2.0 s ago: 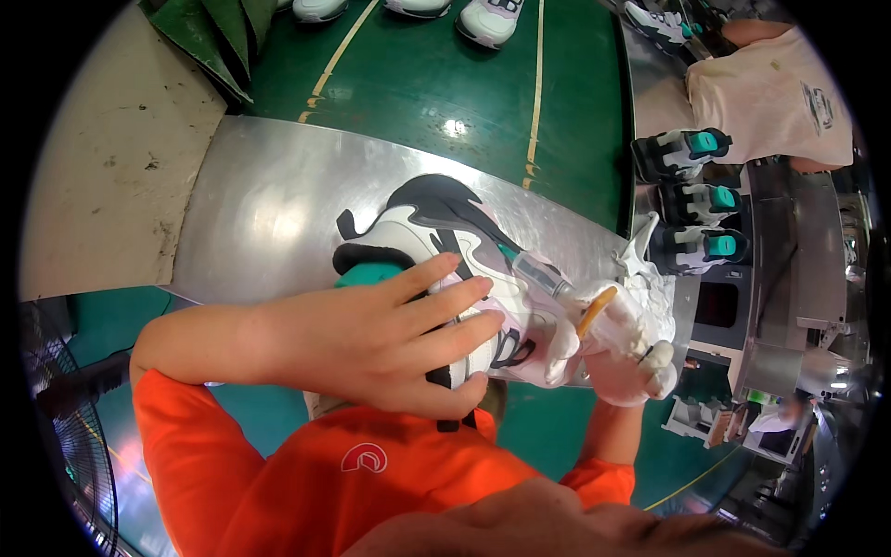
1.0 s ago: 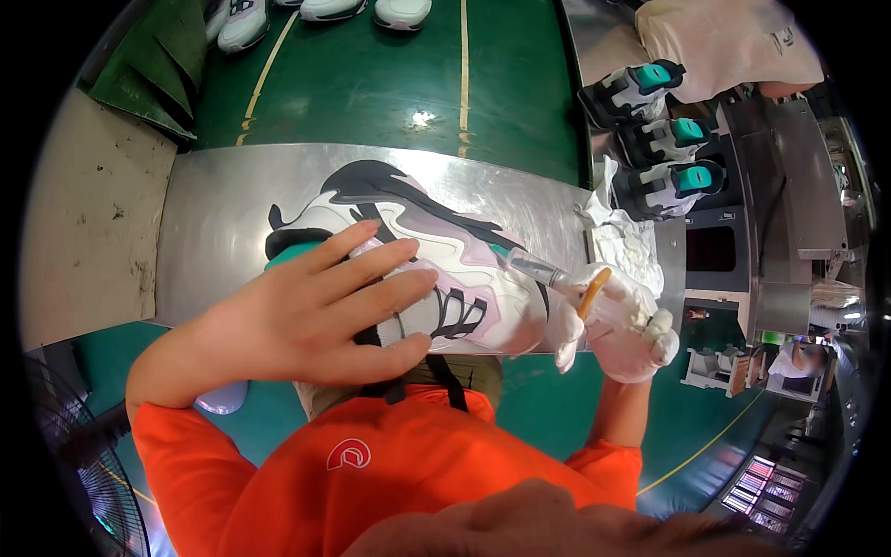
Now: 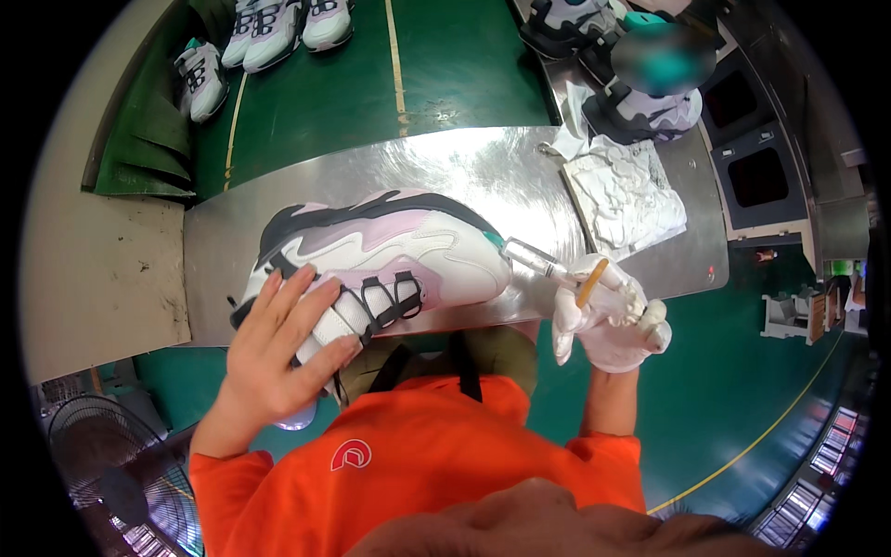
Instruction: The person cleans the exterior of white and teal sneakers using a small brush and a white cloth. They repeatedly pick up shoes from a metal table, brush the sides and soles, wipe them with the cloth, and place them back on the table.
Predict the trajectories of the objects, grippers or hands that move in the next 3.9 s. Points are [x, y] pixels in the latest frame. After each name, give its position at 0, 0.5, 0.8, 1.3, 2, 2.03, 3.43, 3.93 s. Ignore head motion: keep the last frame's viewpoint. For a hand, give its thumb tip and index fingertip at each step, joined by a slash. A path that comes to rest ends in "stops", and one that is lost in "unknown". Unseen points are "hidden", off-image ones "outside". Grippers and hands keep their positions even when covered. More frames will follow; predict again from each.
clear syringe applicator with teal tip: [543, 263] [554, 295] [555, 307] [551, 310] [533, 284] [532, 281] [352, 178] [262, 148]
white, lilac and black sneaker with teal last: [379, 265] [376, 272] [375, 269] [380, 271] [397, 239] [397, 237] [340, 217] [316, 205]
left hand: [339, 347]/[346, 335] [360, 362]/[364, 354] [360, 363]/[366, 355] [360, 364]/[372, 356] [324, 310]/[346, 256] [328, 301]/[345, 244] [223, 148]/[302, 68] [186, 131]/[225, 92]
right hand: [663, 344]/[559, 268] [643, 384]/[574, 294] [639, 400]/[578, 311] [623, 411]/[566, 318] [553, 419]/[540, 307] [542, 418]/[536, 307] [563, 489]/[415, 246] [373, 268]/[300, 152]

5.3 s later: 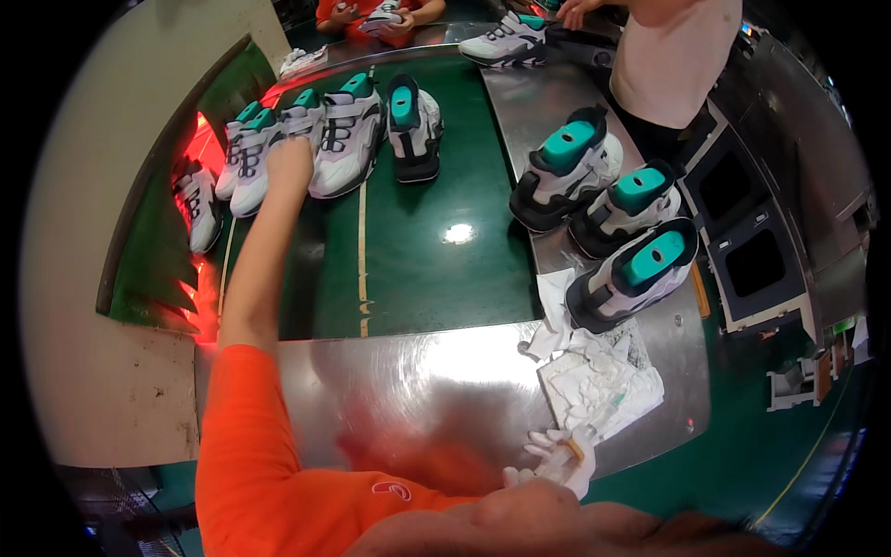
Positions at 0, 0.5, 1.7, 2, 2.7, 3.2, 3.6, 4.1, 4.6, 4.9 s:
clear syringe applicator with teal tip: [596, 422] [588, 412] [437, 507] [480, 499] [512, 486] [511, 500] [508, 506] [495, 498] [487, 440] [482, 446]
white, lilac and black sneaker with teal last: [414, 130] [418, 133] [359, 453] [361, 451] [365, 451] [365, 453] [366, 453] [369, 447] [382, 403] [377, 412]
left hand: [317, 147]/[302, 151] [419, 116]/[388, 91] [319, 501]/[326, 515] [322, 506]/[333, 517] [333, 508]/[354, 522] [337, 507]/[358, 523] [337, 509]/[360, 524] [323, 502]/[347, 508] [324, 449]/[340, 393] [372, 383]/[412, 320]
right hand: [504, 468]/[574, 431] [504, 457]/[566, 419] outside/[465, 512] outside/[502, 514] outside/[530, 500] outside/[532, 512] outside/[529, 515] outside/[502, 516] [467, 542]/[478, 467] [458, 544]/[467, 475]

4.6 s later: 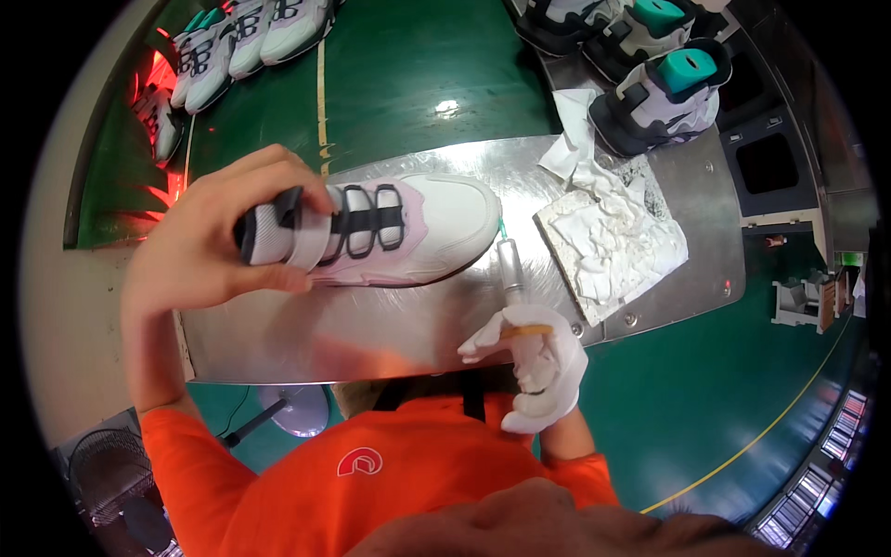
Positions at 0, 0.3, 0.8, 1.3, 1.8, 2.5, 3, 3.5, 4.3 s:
clear syringe applicator with teal tip: [511, 273] [505, 286] [520, 291] [196, 323] [247, 219] [322, 247] [517, 99] hidden hidden
white, lilac and black sneaker with teal last: [373, 230] [364, 228] [344, 251] [220, 370] [246, 273] [280, 254] [241, 293] [364, 493] [345, 403]
left hand: [302, 303]/[316, 216] [350, 164]/[403, 117] [478, 236]/[478, 204] [140, 243]/[193, 135] [154, 177]/[186, 155] [190, 171]/[217, 165] [223, 152]/[186, 94] [547, 346]/[226, 38] [505, 272]/outside
right hand: [498, 420]/[504, 309] [487, 424]/[490, 325] [538, 446]/[523, 319] outside/[280, 390] [361, 366]/[291, 225] [434, 346]/[354, 257] [616, 282]/[582, 100] unknown

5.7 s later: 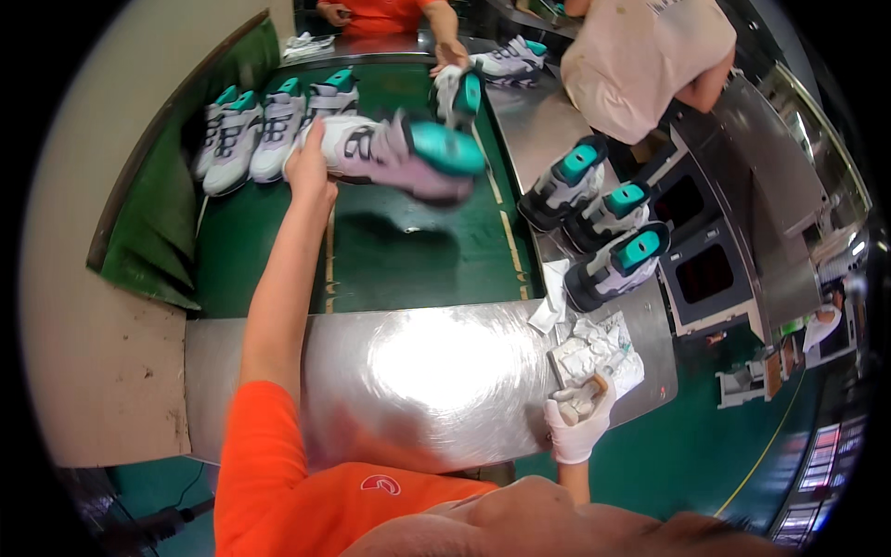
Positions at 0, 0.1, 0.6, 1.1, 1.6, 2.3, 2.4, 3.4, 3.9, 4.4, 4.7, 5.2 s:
clear syringe applicator with teal tip: [610, 362] [615, 357] [619, 347] [620, 356] [619, 358] [593, 349] [593, 351] [609, 372] [612, 370] [602, 368] [603, 355] [612, 366]
white, lilac and black sneaker with teal last: [390, 156] [404, 135] [384, 153] [376, 132] [368, 145] [368, 145] [368, 145] [373, 172] [362, 183] [347, 146] [349, 167] [349, 167]
white, lilac and black sneaker with teal last: [457, 97] [457, 97] [457, 97] [457, 97] [473, 143] [444, 315] [420, 407] [397, 391] [397, 391] [397, 391] [397, 391] [411, 426]
left hand: [319, 120]/[326, 122] [334, 153]/[337, 162] [339, 187]/[316, 183] [376, 164]/[393, 143] [475, 111]/[446, 97] [387, 337]/[425, 314] [367, 412]/[409, 409] [359, 196]/[345, 156] [347, 214]/[325, 166] [347, 136]/[328, 104] [395, 379]/[408, 315] [374, 454]/[389, 449]
right hand: [547, 403]/[590, 374] [557, 395]/[602, 366] [557, 389]/[606, 359] [565, 398]/[607, 365] [560, 409]/[605, 367] [555, 384]/[595, 353] [555, 381]/[597, 352] [536, 421]/[574, 395] [542, 412]/[567, 425] [535, 418]/[580, 380] [547, 392]/[595, 359] [575, 405]/[602, 368]

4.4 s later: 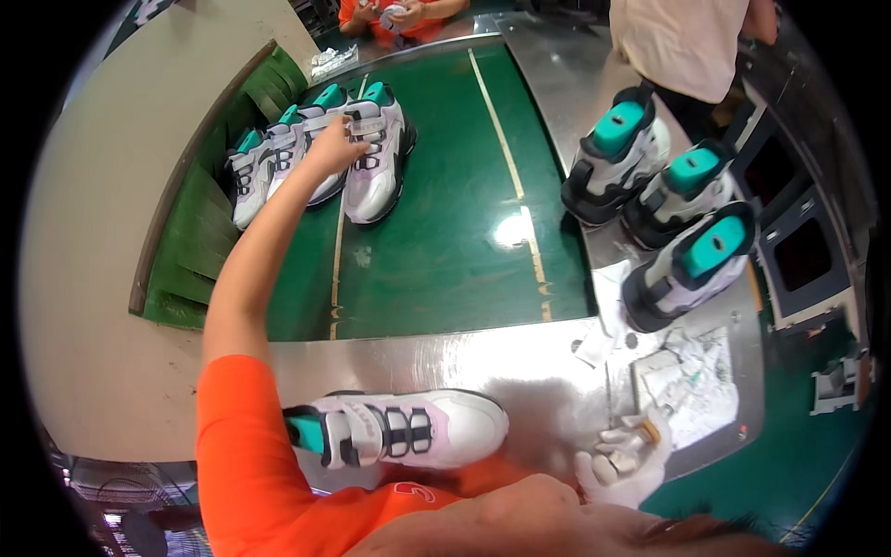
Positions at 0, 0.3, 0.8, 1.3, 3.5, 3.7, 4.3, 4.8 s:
clear syringe applicator with teal tip: [671, 404] [668, 392] [676, 409] [529, 511] [541, 523] [528, 527] [528, 472] [519, 470]
white, lilac and black sneaker with teal last: [376, 153] [357, 180] stops
white, lilac and black sneaker with teal last: [401, 429] [401, 429] [398, 467] [394, 462] [403, 474] [403, 471] [421, 434] [407, 421]
left hand: [370, 144]/[346, 115] [376, 420]/[407, 346] [364, 486]/[363, 488] [368, 499]/[366, 502] [374, 516]/[379, 517] [374, 511]/[379, 512] [367, 463]/[377, 422] [472, 428]/[494, 379]
right hand: [578, 460]/[643, 416] [594, 432]/[656, 398] [624, 454]/[667, 409] outside/[568, 511] outside/[559, 530] outside/[539, 539] outside/[513, 509] outside/[509, 501]

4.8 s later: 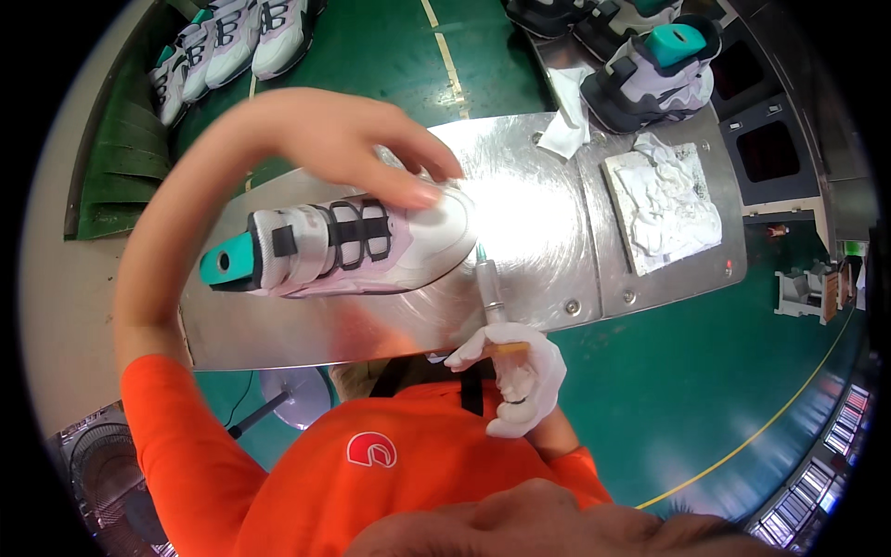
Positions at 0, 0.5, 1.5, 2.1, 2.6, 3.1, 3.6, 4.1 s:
clear syringe applicator with teal tip: [490, 290] [444, 269] [292, 188] [340, 216] hidden hidden hidden outside
white, lilac and black sneaker with teal last: [348, 244] [283, 297] [288, 235] [307, 223] [354, 308] [414, 346] [391, 323] [325, 306]
left hand: [424, 219]/[444, 181] [285, 219]/[340, 136] [195, 157]/[231, 151] [215, 154]/[243, 154] [415, 193]/[250, 42] [541, 260]/[373, 43] [515, 264]/[446, 15] [442, 236]/[466, 42]
right hand: [483, 422]/[486, 329] [583, 529]/[489, 340] [377, 280]/[330, 199] [473, 306]/[377, 211] unknown

